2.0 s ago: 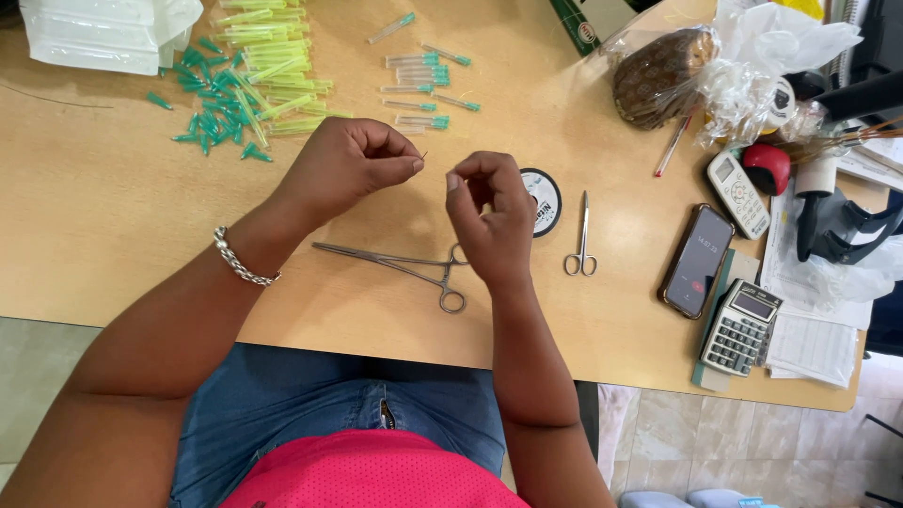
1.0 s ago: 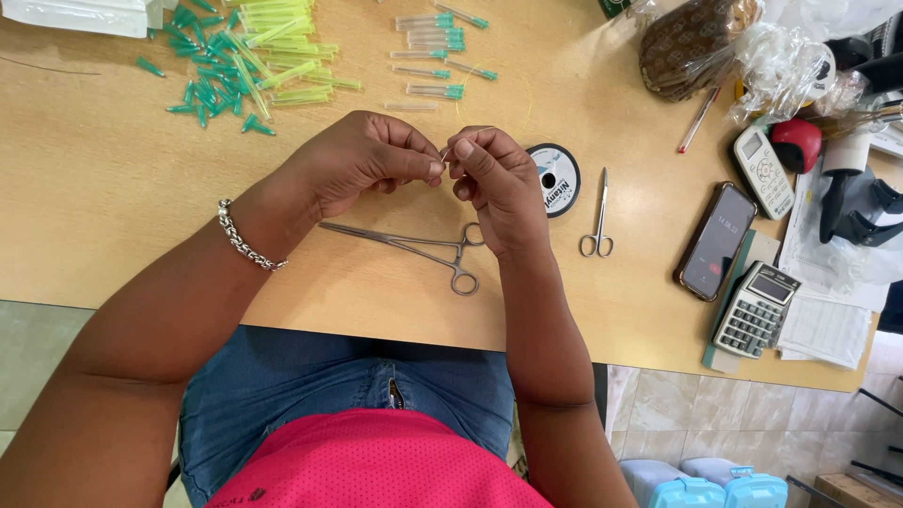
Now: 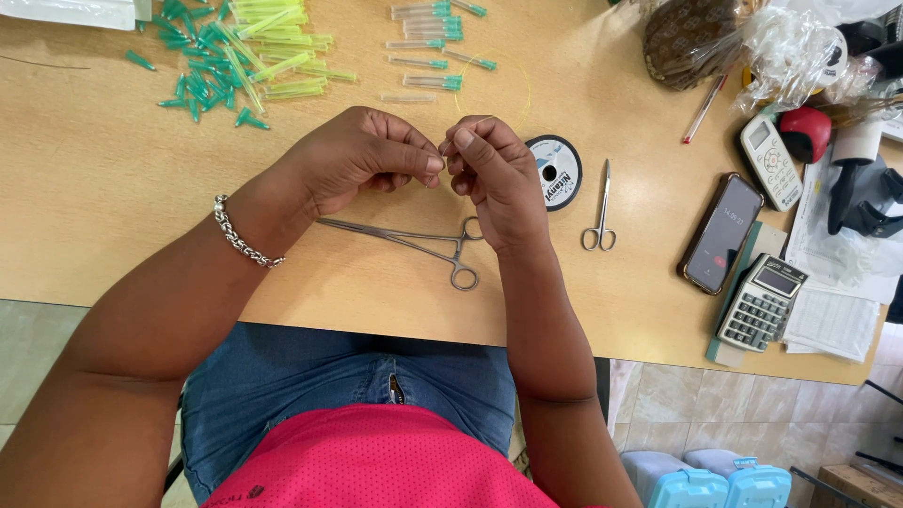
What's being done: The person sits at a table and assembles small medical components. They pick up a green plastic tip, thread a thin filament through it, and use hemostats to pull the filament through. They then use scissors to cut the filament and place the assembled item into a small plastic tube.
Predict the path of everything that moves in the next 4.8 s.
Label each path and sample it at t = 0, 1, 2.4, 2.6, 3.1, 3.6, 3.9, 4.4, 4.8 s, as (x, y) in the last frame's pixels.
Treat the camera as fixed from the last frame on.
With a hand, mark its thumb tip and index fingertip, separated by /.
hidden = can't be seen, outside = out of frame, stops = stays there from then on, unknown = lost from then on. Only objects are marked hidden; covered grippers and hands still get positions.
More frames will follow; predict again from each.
steel hemostat forceps: (411, 243) (411, 243) (407, 241) (411, 240) (509, 258) (450, 232) stops
thin yellow filament: (516, 73) (516, 75) (433, 93) (431, 91) (470, 108) (506, 123) stops
small metal needle: (444, 161) (444, 160) (429, 120) (429, 115) (445, 150) (458, 180) (459, 184) stops
left hand: (439, 169)/(437, 163) (440, 167)/(439, 163) (424, 122)/(424, 124) (422, 118)/(424, 120) (427, 125)/(430, 126) (450, 179)/(453, 182) (449, 182)/(452, 188) (447, 184)/(453, 186) (442, 189)/(451, 190)
right hand: (459, 133)/(455, 138) (463, 128)/(460, 134) (471, 279)/(464, 227) (472, 290)/(466, 239) (451, 357)/(449, 294) (498, 338)/(404, 289) (496, 338)/(410, 294) (498, 335)/(418, 302) (505, 332)/(415, 306)

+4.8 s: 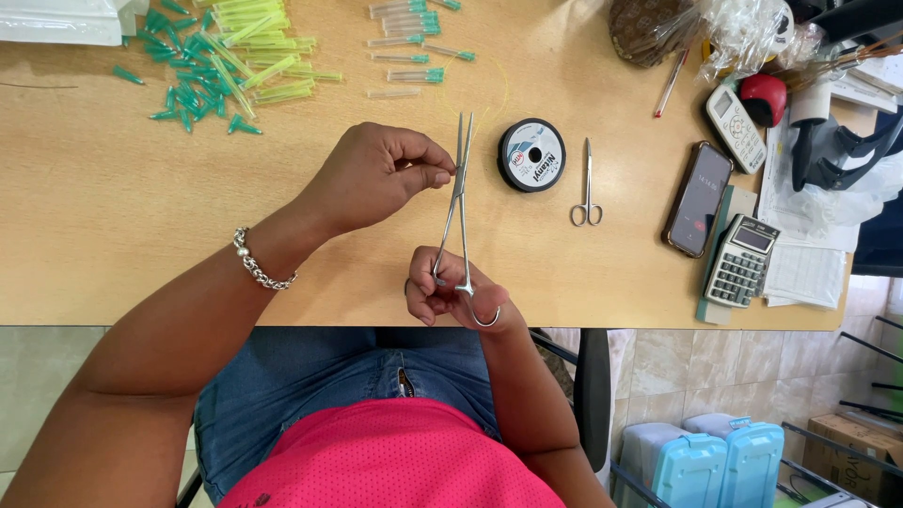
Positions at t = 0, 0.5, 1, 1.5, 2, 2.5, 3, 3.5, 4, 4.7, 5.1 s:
steel hemostat forceps: (456, 222) (456, 218) (458, 213) (446, 224) (454, 211) (452, 209) (452, 205) (451, 203) (467, 219) (473, 248) (473, 243)
thin yellow filament: (499, 106) (500, 106) (502, 105) (503, 102) (494, 152) (491, 154) hidden hidden hidden (476, 127) (465, 125)
small metal needle: (456, 172) (452, 172) (452, 170) (445, 133) (453, 155) (451, 158) (448, 157) (446, 155) (435, 134) (444, 166) (445, 179)
left hand: (442, 174)/(451, 175) (438, 170)/(448, 173) (437, 174)/(445, 171) (433, 139)/(440, 143) (443, 157)/(447, 162) (439, 166)/(450, 167) (436, 163)/(448, 163) (432, 162)/(444, 161) (431, 154)/(435, 140) (433, 177)/(436, 164) (435, 188)/(438, 176)
right hand: (516, 303)/(425, 290) (496, 295)/(439, 293) (486, 275)/(450, 291) (502, 304)/(412, 293) (520, 279)/(415, 283) (518, 275)/(423, 286) (518, 266)/(432, 286) (500, 260)/(441, 287) (510, 292)/(457, 300) (487, 336)/(482, 325) (479, 329)/(490, 322)

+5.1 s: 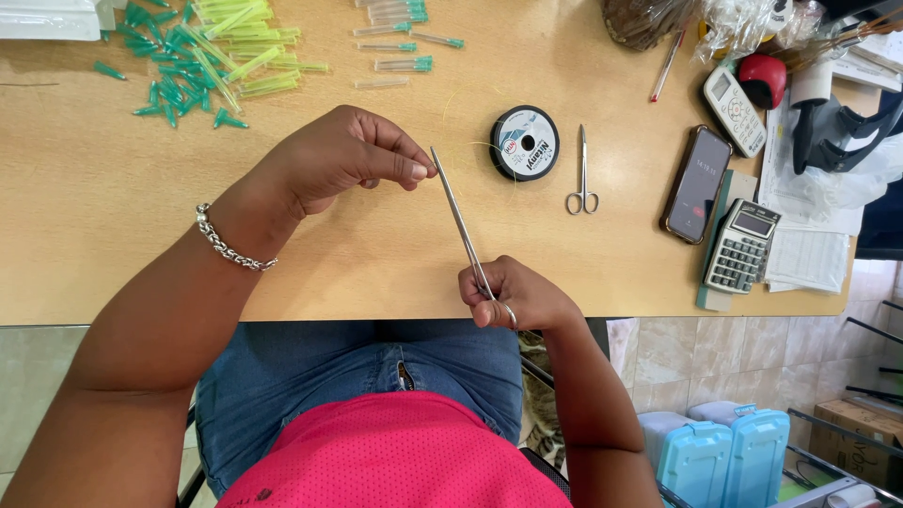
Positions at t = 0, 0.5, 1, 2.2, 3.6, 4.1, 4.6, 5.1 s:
steel hemostat forceps: (464, 234) (465, 238) (463, 239) (463, 237) (420, 213) stops
thin yellow filament: (451, 113) (452, 115) hidden hidden (410, 109) (413, 114) (406, 116) (386, 130)
left hand: (423, 179)/(426, 167) (426, 182)/(430, 172) (424, 186)/(429, 175) (419, 186)/(428, 170) (394, 126)/(400, 117) (397, 135)/(404, 125) (403, 132)/(407, 126) (390, 87)/(395, 72)
right hand: (472, 320)/(484, 313) (470, 325)/(485, 312) (457, 320)/(485, 312) (455, 325)/(484, 305) (414, 96)/(412, 77) (421, 96)/(416, 101) (415, 100)/(408, 105) (398, 115)/(395, 115)

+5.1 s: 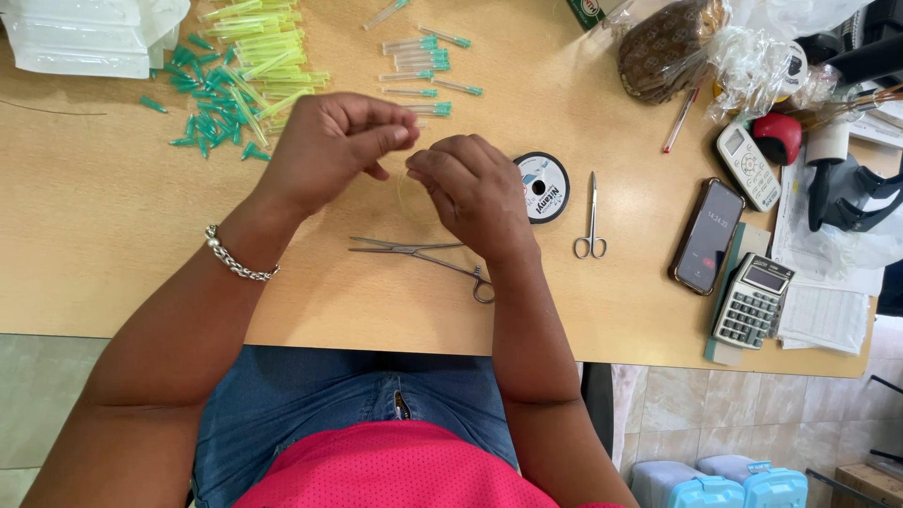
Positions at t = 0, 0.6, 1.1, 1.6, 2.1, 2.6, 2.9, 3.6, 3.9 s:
thin yellow filament: (402, 176) (418, 149) (420, 144) (407, 124) (403, 121) (425, 155) (413, 119) (414, 122) (426, 127)
left hand: (410, 138)/(415, 124) (412, 144)/(421, 123) (415, 148)/(428, 129) (409, 136)/(419, 106) (406, 137)/(420, 111) (419, 177)/(432, 157) (414, 139)/(422, 115) (416, 143)/(424, 122) (420, 146)/(433, 125)
right hand: (415, 164)/(412, 163) (427, 162)/(419, 165) (427, 162)/(422, 166) (426, 167)/(416, 170) (419, 165)/(418, 167) (451, 147)/(445, 147) (428, 147)/(428, 153) (438, 143)/(432, 154) (430, 150)/(426, 160)

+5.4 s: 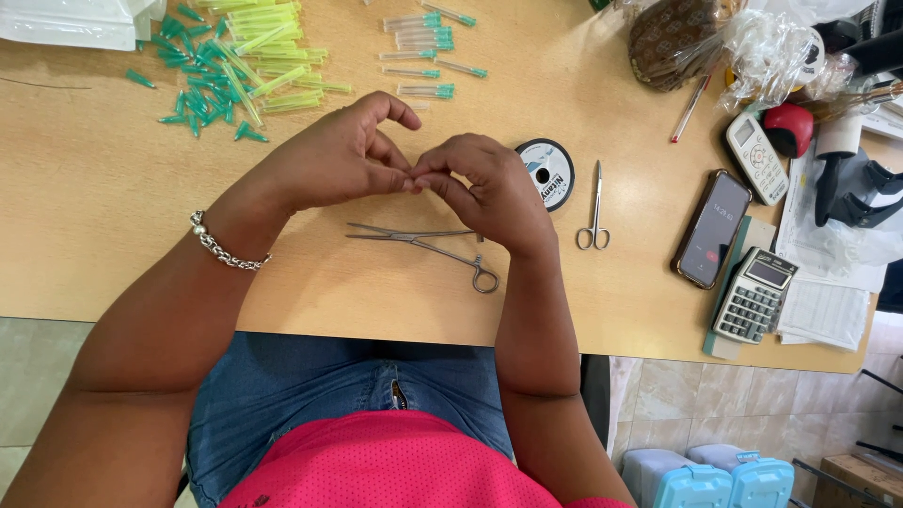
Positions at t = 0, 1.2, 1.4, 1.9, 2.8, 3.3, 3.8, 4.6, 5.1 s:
thin yellow filament: (412, 179) (422, 143) (420, 145) (412, 140) (437, 129) (468, 110) (451, 119) (433, 122) (428, 129)
clear plastic tube: hidden (407, 108) (407, 108) (407, 108) (407, 108) (417, 110) (418, 113) (426, 122) (428, 129)
left hand: (419, 186)/(416, 133) (416, 148)/(421, 147) (419, 150)/(418, 153) (410, 147)/(412, 147) (312, 31)/(314, 34) (405, 104)/(395, 107) (405, 112)/(418, 107) (414, 118)/(425, 114) (410, 123)/(424, 120)
right hand: (419, 173)/(417, 175) (392, 180)/(418, 99) (404, 160)/(404, 113) (412, 155)/(411, 127) (451, 132)/(448, 132) (480, 114)/(476, 119) (467, 120)/(463, 124) (453, 123)/(448, 125) (441, 138)/(439, 119)

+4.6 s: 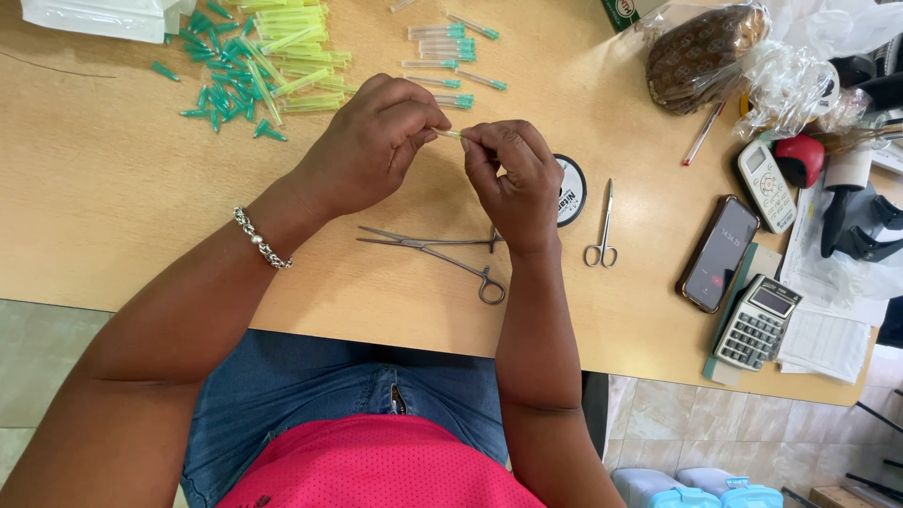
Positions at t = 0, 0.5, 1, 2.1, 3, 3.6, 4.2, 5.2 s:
thin yellow filament: (453, 134) (448, 140) (448, 128) (447, 155) (447, 146) (448, 136) hidden hidden
clear plastic tube: (446, 133) (446, 140) (447, 128) (445, 153) (445, 146) (446, 138) hidden hidden
capped needle with green hub: (453, 103) (453, 103) (453, 103) (453, 103) (453, 103) (453, 103) (453, 103) (448, 128)
left hand: (434, 128)/(445, 125) (429, 133)/(444, 131) (422, 134)/(457, 116) (443, 155)/(444, 163) (435, 147)/(455, 137) (440, 150)/(452, 140) (319, 26)/(334, 22) (420, 121)/(409, 109)
right hand: (473, 136)/(468, 138) (459, 149)/(460, 131) (456, 160)/(482, 102) (445, 167)/(451, 149) (454, 148)/(463, 135) (450, 138)/(465, 132) (487, 125)/(482, 117) (459, 134)/(467, 112)

